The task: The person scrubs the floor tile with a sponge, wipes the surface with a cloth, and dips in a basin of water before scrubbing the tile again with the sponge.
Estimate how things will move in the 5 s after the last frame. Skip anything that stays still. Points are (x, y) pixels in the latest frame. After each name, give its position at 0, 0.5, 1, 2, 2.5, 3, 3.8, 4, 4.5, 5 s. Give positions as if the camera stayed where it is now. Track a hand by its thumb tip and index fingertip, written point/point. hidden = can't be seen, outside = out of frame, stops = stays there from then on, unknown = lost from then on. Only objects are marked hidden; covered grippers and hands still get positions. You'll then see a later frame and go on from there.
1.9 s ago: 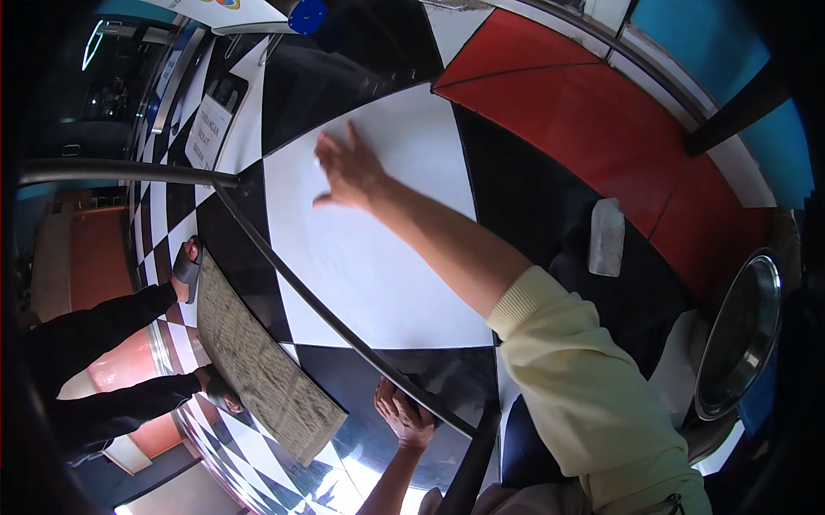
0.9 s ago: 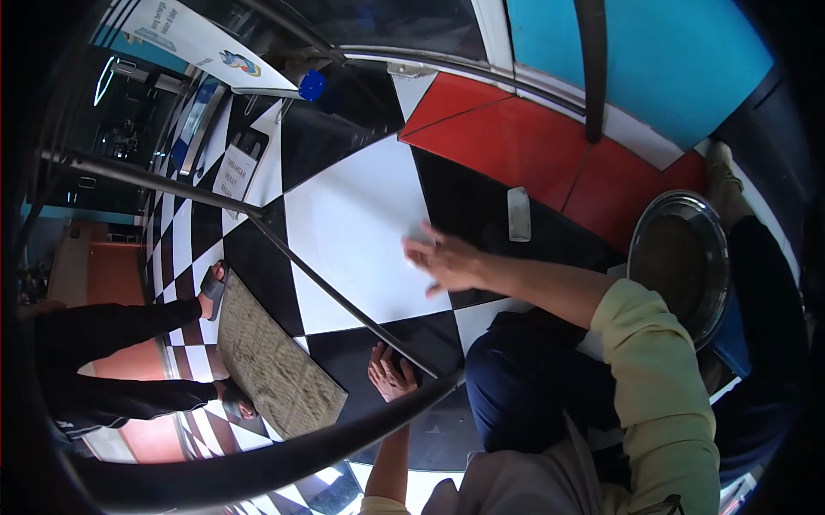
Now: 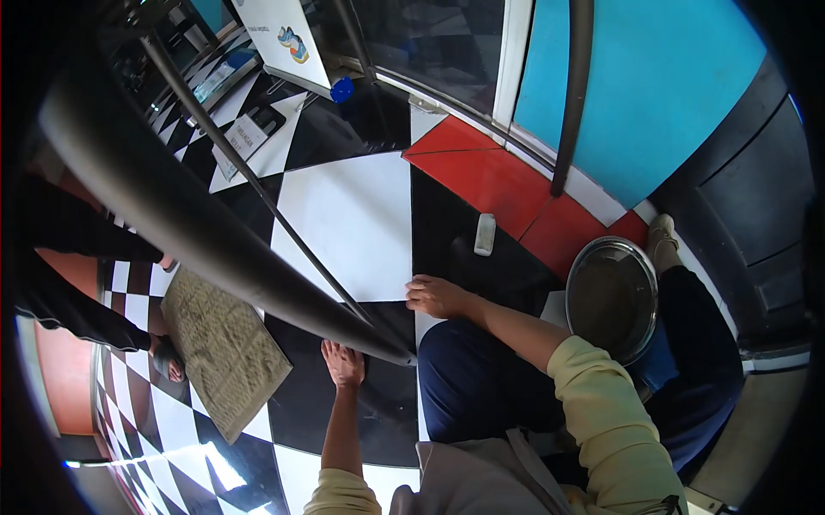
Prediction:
white scrubbing sponge: (485, 234) (485, 234) (447, 246) (364, 271) (348, 289) (353, 284) (346, 288) (362, 291) (345, 288) (354, 287)
small crumpled white tissue: (410, 291) (498, 293) (477, 293) (441, 294) stops
left hand: (357, 345)/(344, 330) (356, 338)/(347, 326) (317, 344)/(298, 336) stops
right hand: (414, 304)/(414, 303) (495, 294)/(492, 283) (447, 291)/(448, 280) (368, 271)/(353, 263) (353, 290)/(332, 287) (356, 289)/(335, 283) (352, 293)/(332, 290) (360, 294)/(342, 290) (349, 294)/(331, 289) (356, 289)/(335, 285)

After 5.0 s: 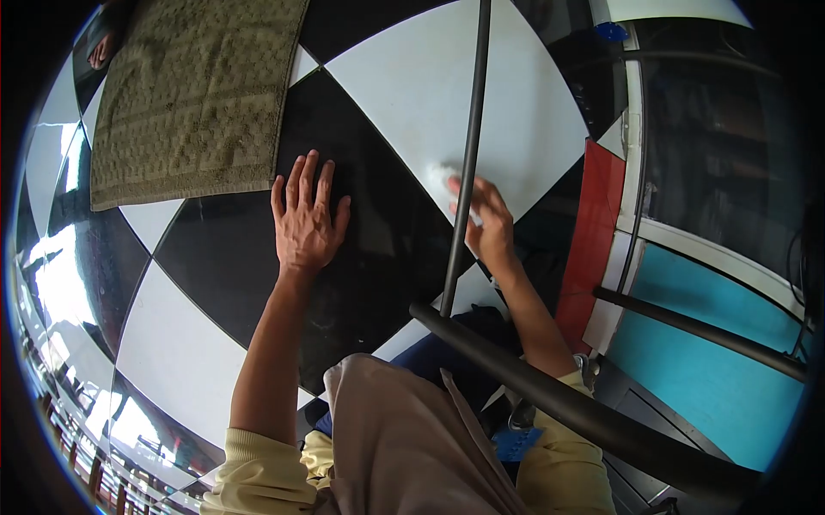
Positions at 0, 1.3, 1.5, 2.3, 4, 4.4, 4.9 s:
white scrubbing sponge: (452, 188) (464, 148) (456, 169) (462, 145) (454, 145) (454, 147) (444, 193)
right hand: (461, 202)/(455, 177) (473, 170)/(471, 146) (466, 179)/(463, 156) (462, 169)/(464, 145) (457, 165)/(459, 137) (457, 164)/(458, 138) (451, 209)/(445, 186)

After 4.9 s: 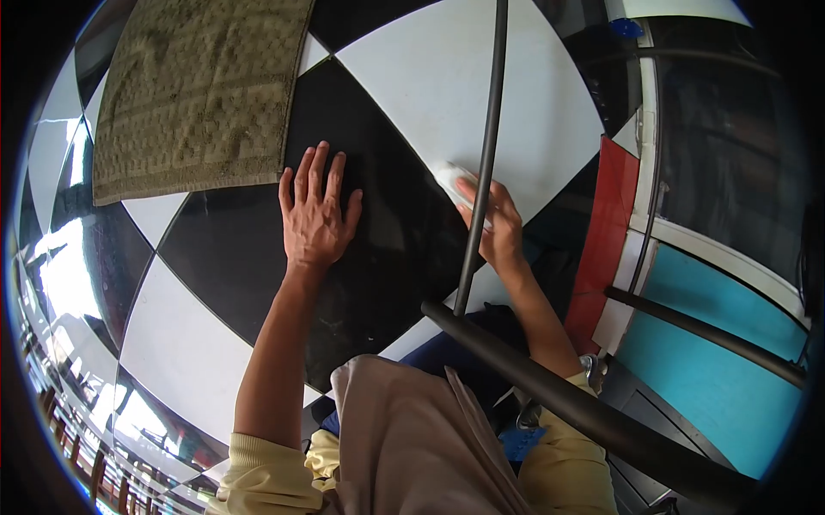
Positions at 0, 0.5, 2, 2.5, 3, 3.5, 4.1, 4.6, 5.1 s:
white scrubbing sponge: (460, 188) (470, 201) (479, 153) (477, 153) (543, 104) (538, 102) (536, 106) (521, 107) (515, 105)
right hand: (466, 205)/(462, 181) (478, 214)/(475, 194) (485, 174)/(483, 151) (489, 169)/(489, 146) (534, 117)/(545, 92) (532, 112)/(539, 88) (536, 118)/(537, 93) (531, 119)/(531, 94) (524, 119)/(522, 93)

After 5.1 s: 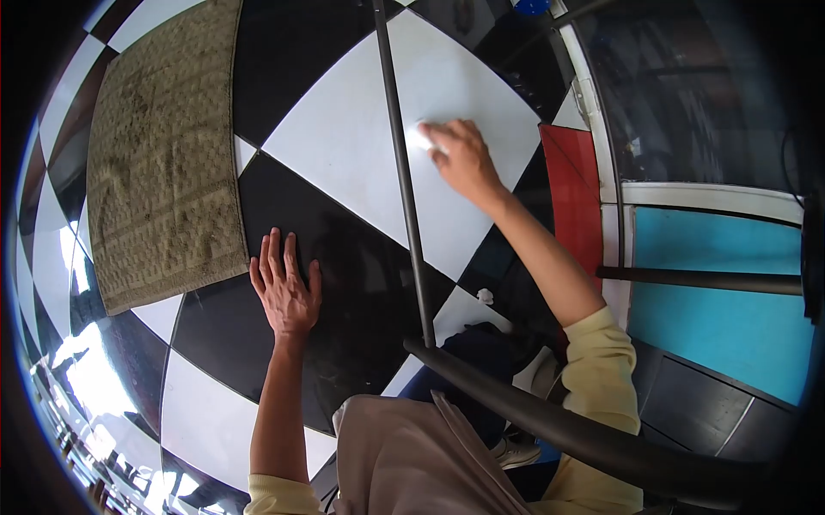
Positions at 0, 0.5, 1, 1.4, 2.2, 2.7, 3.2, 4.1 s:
white scrubbing sponge: (428, 136) (450, 135) (445, 157) (431, 184) (437, 216) (435, 254) (428, 248) (473, 262)
right hand: (441, 146)/(430, 123) (454, 150)/(444, 127) (446, 179)/(433, 152) (445, 194)/(432, 172) (449, 228)/(436, 204) (455, 263)/(441, 242) (442, 244)/(428, 221) (476, 282)/(475, 260)

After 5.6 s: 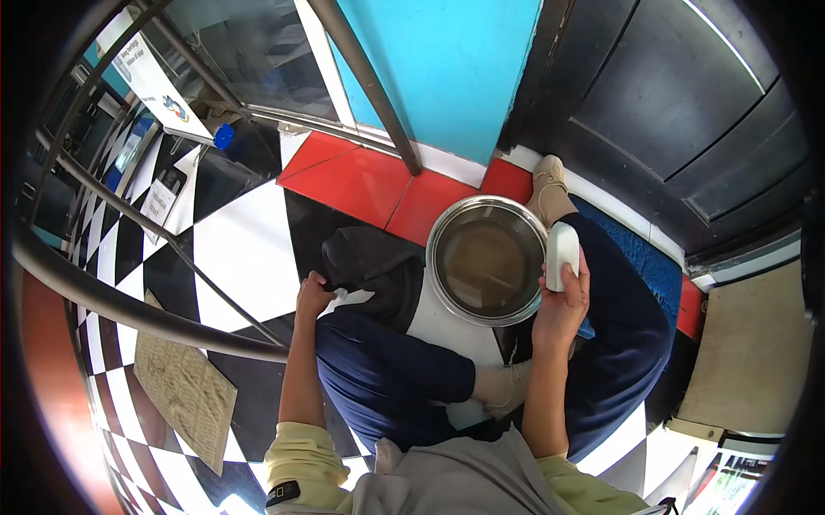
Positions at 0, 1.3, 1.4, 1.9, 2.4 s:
white scrubbing sponge: (562, 256) (547, 260) (554, 259) (544, 262) (522, 262)
small crumpled white tissue: (348, 297) (431, 257) (460, 260) (486, 267) (486, 267)
left hand: (330, 295)/(320, 283) (432, 260)/(424, 250) (460, 262)/(451, 248) (383, 266)/(369, 247) (346, 278)/(338, 269)
right hand: (568, 264)/(574, 246) (555, 268)/(561, 250) (560, 268)/(567, 250) (540, 269)/(556, 255) (518, 268)/(532, 253)

